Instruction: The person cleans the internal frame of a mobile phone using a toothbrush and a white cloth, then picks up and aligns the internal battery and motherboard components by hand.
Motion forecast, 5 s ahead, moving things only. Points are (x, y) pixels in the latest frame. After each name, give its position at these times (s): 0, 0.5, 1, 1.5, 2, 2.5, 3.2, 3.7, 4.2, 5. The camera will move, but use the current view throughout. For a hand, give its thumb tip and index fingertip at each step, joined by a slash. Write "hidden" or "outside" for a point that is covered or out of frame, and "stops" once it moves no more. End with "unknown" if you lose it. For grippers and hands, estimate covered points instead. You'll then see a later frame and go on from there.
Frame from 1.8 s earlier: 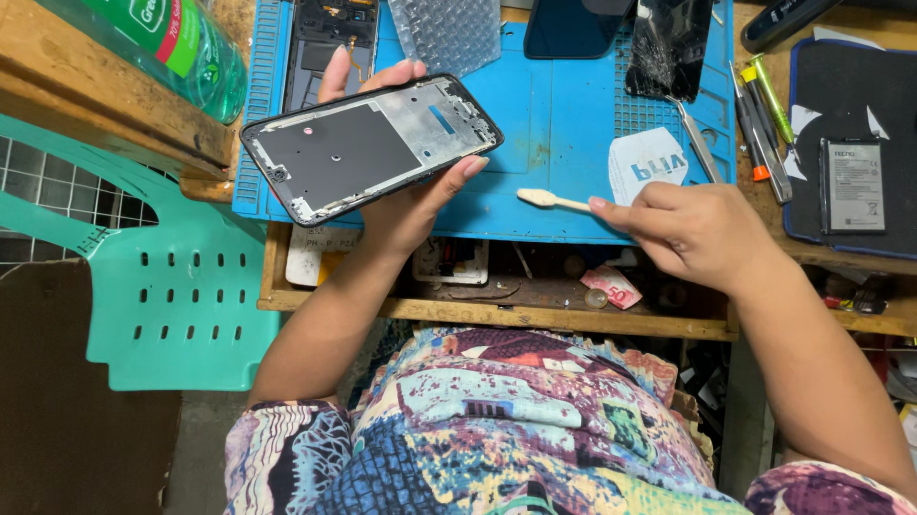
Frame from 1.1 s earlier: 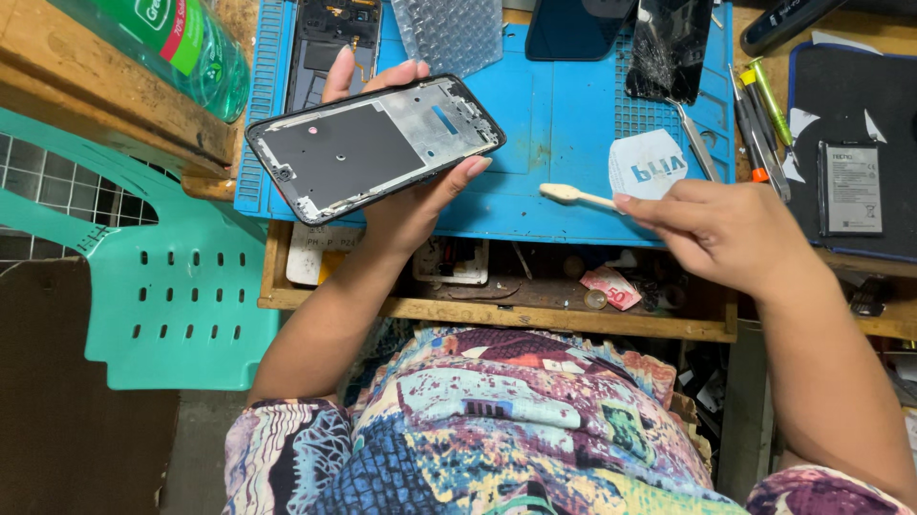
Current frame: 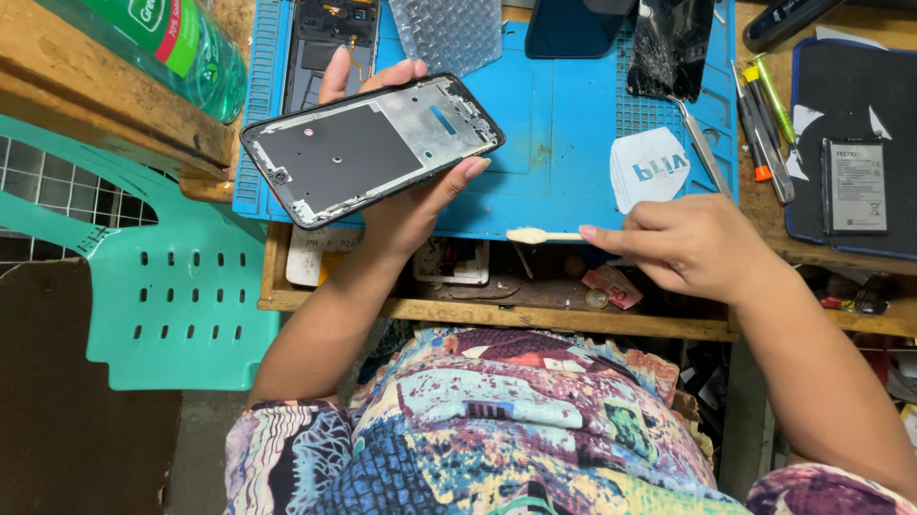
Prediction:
black and silver phone midframe: (371, 150) (376, 151) (385, 153) (400, 154) stops
cream toothbrush: (585, 236) (554, 228) (647, 227) (634, 161) (649, 241) (616, 213) (610, 203) (590, 226) (647, 246) (617, 227)
left hand: (482, 162)/(345, 68) (483, 163)/(350, 70) (496, 172)/(369, 70) (506, 178)/(389, 68) stops
right hand: (632, 252)/(583, 236) (610, 239)/(556, 225) (697, 253)/(650, 231) (663, 186)/(639, 157) (693, 256)/(648, 241) (654, 233)/(615, 212) (650, 225)/(610, 205) (644, 246)/(595, 227) (696, 266)/(654, 242) (668, 243)/(617, 224)

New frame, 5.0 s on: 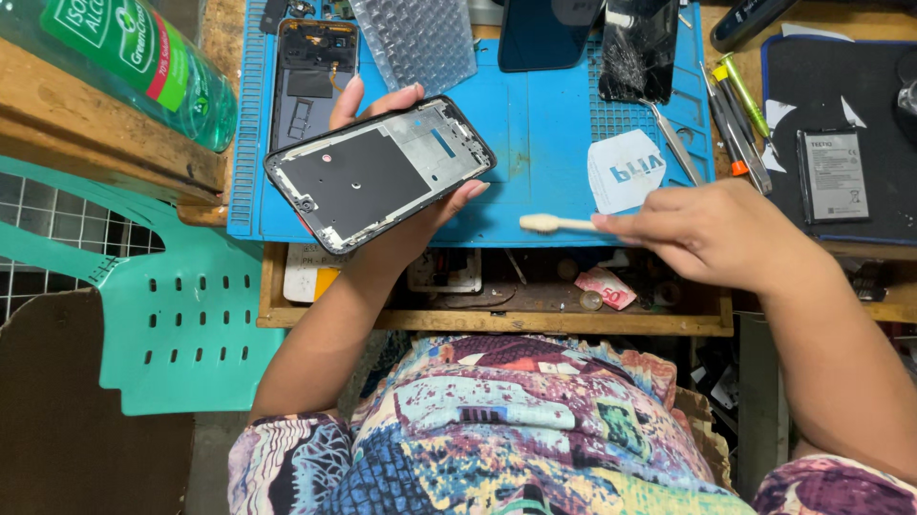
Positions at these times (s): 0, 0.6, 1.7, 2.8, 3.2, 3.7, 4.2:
cream toothbrush: (598, 226) (597, 212) (587, 131) (630, 135) (568, 185) (583, 238) (558, 263)
right hand: (648, 238)/(597, 223) (644, 227)/(605, 208) (612, 154)/(594, 132) (649, 158)/(633, 139) (598, 211)/(569, 189) (628, 259)/(580, 240) (589, 289)/(552, 267)

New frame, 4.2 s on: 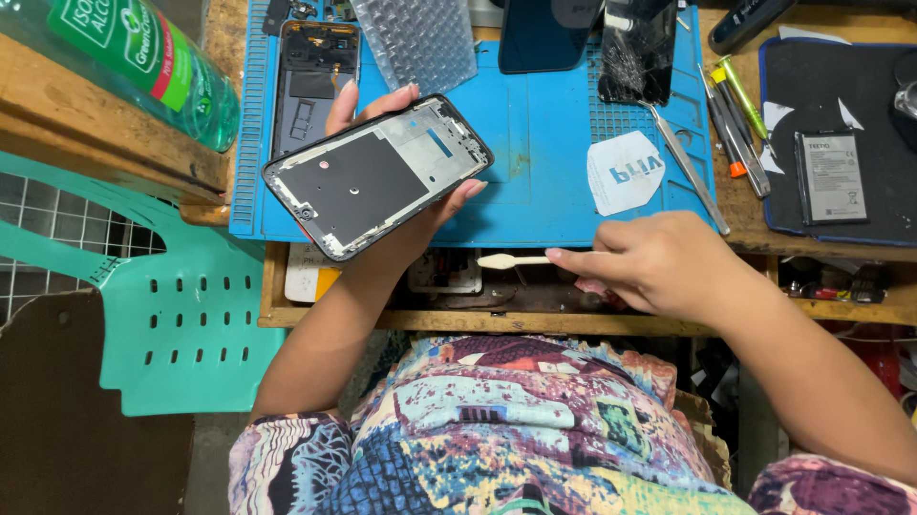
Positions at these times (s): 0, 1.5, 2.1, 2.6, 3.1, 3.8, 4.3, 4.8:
black and silver phone midframe: (377, 175) (387, 174) (378, 172) (373, 162) (378, 170) (414, 173) (429, 174) (432, 156)
cream toothbrush: (553, 259) (553, 257) (579, 249) (493, 271) (659, 270) (699, 282) (733, 230) (866, 106)
left hand: (483, 189)/(359, 93) (489, 193)/(376, 95) (481, 193)/(364, 94) (473, 183)/(357, 88) (482, 194)/(367, 92) (498, 203)/(418, 93) (504, 213)/(440, 88) (506, 205)/(435, 86)
right hand: (585, 284)/(548, 263) (584, 281)/(548, 258) (620, 262)/(582, 250) (538, 278)/(492, 269) (704, 293)/(667, 262) (736, 309)/(707, 277) (770, 261)/(761, 230) (893, 141)/(884, 120)

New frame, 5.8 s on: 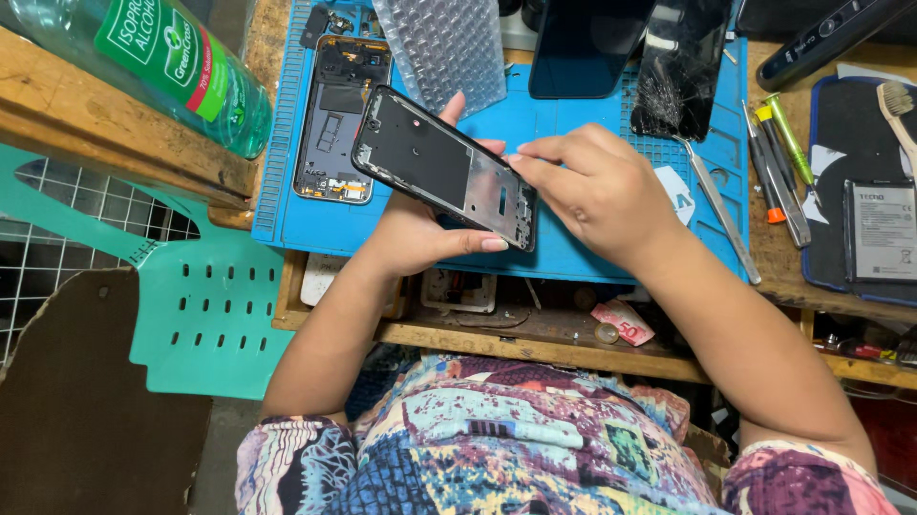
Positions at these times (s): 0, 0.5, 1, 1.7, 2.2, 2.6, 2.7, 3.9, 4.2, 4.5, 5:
black and silver phone midframe: (449, 169) (449, 163) (452, 173) (444, 174) (444, 179) (450, 184) (452, 185) (447, 186) (445, 191) (452, 190) (453, 174)
left hand: (504, 251)/(452, 96) (493, 251)/(464, 109) (474, 265)/(479, 124) (473, 271)/(470, 124) (475, 274)/(470, 125) (481, 286)/(476, 129) (488, 283)/(475, 129) (486, 282)/(468, 128) (484, 287)/(468, 131) (486, 284)/(468, 135) (493, 277)/(496, 175)
right hand: (531, 185)/(514, 162) (535, 193)/(519, 173) (532, 205)/(525, 194) (545, 209)/(545, 201) (539, 214)/(537, 206) (554, 237)/(560, 229) (554, 231)/(563, 230) (608, 334)/(577, 312) (584, 349)/(603, 334) (580, 314)/(556, 287) (426, 231)/(428, 212)

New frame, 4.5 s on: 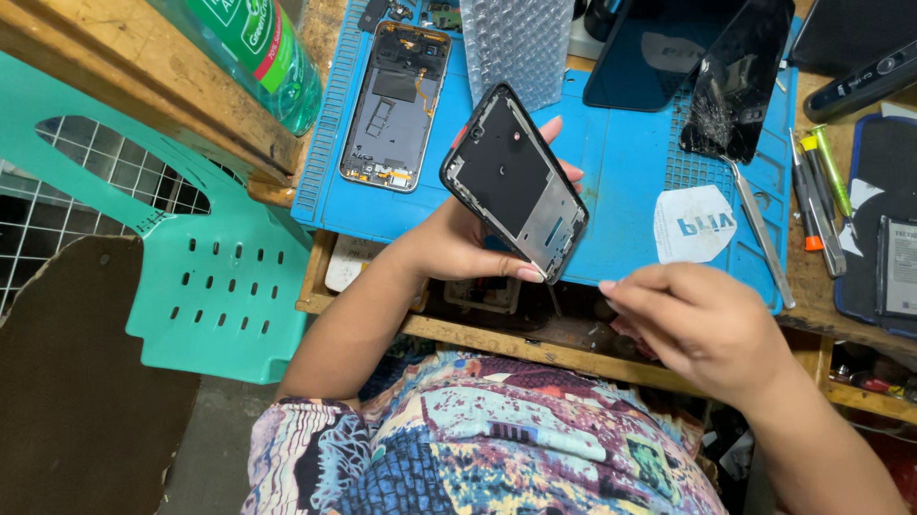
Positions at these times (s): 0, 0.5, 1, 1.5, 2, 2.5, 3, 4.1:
black and silver phone midframe: (516, 185) (513, 169) (512, 169) (520, 181) (540, 163) (611, 204) (589, 228) (573, 226)
left hand: (539, 283)/(539, 131) (539, 277)/(559, 175) (528, 271)/(543, 165) (525, 273)/(552, 153) (523, 253)/(545, 132) (563, 268)/(591, 175) (547, 252)/(576, 216) (565, 250)/(567, 200)
right hand: (628, 321)/(609, 292) (498, 222)/(504, 202) (532, 192)/(540, 198) (619, 168)/(626, 162) (600, 368)/(585, 344) (648, 222)/(710, 143) (619, 220)/(642, 204) (604, 231)/(623, 205)

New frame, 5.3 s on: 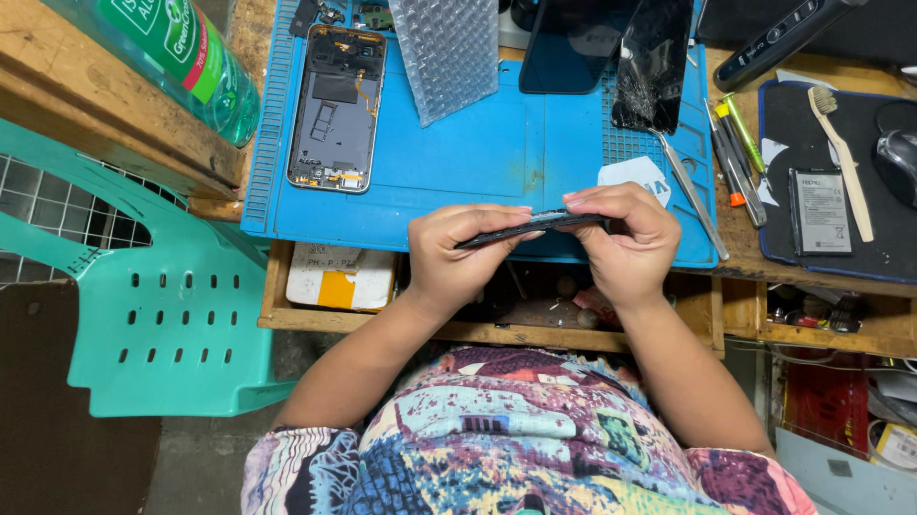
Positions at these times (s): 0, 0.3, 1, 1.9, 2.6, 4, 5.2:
black and silver phone midframe: (534, 225) (532, 226) (535, 228) (541, 227) (555, 225) (550, 230) (559, 218)
left hand: (526, 229)/(524, 215) (525, 233)/(523, 220) (527, 236)/(524, 221) (532, 238)/(527, 223) (531, 253)/(520, 223) (524, 239)/(521, 223) (531, 258)/(499, 128)
right hand: (561, 215)/(574, 208) (564, 217)/(576, 214) (559, 228)/(575, 209) (559, 228)/(582, 209) (585, 220)/(621, 217) (575, 227)/(612, 227) (599, 211)/(643, 175)

